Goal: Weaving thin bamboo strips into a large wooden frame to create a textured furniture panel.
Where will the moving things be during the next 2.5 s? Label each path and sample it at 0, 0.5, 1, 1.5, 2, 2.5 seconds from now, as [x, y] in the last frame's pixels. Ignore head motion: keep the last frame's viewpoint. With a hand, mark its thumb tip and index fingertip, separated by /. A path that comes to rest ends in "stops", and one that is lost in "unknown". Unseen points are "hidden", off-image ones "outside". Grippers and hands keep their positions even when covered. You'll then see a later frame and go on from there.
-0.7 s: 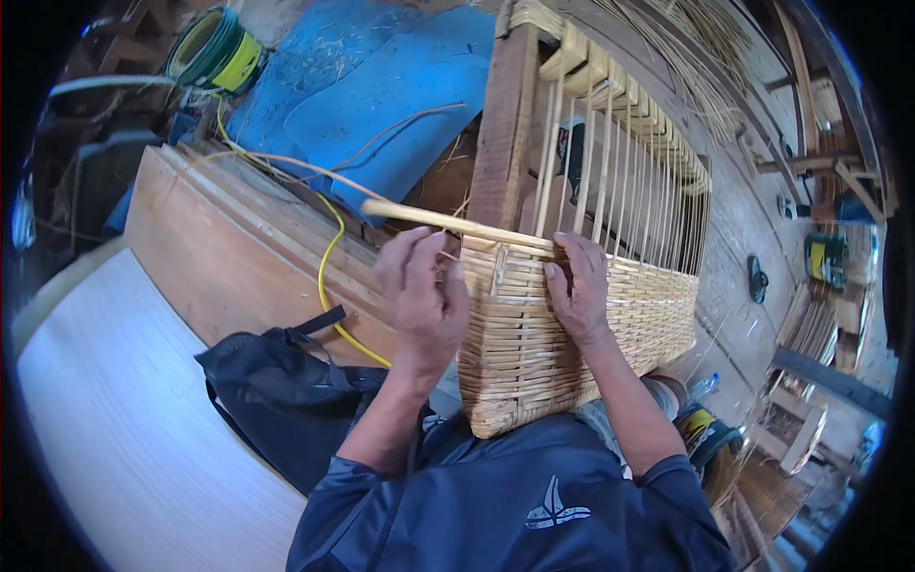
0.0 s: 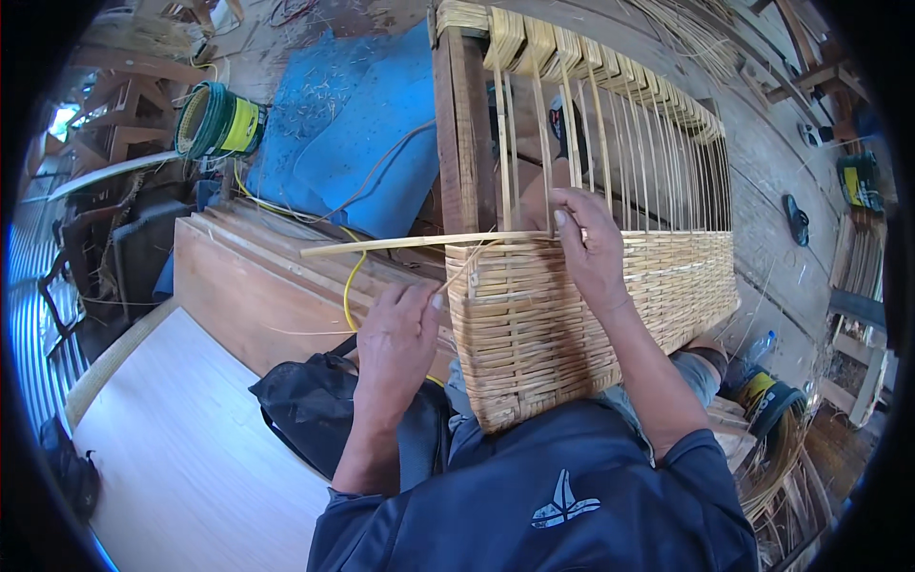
thin curved bamboo strand: [350, 332] [330, 202] [355, 202] [357, 215] [362, 209] [334, 217]
left hand: [435, 303]/[430, 288] [456, 254]/[442, 231] [453, 239]/[452, 227] [433, 232]/[441, 254] [433, 235]/[444, 244] [441, 231]/[448, 223]
right hand: [562, 217]/[556, 196] [525, 229]/[516, 217] [535, 218]/[527, 206] [525, 236]/[516, 217] [566, 211]/[556, 197] [512, 233]/[503, 224]

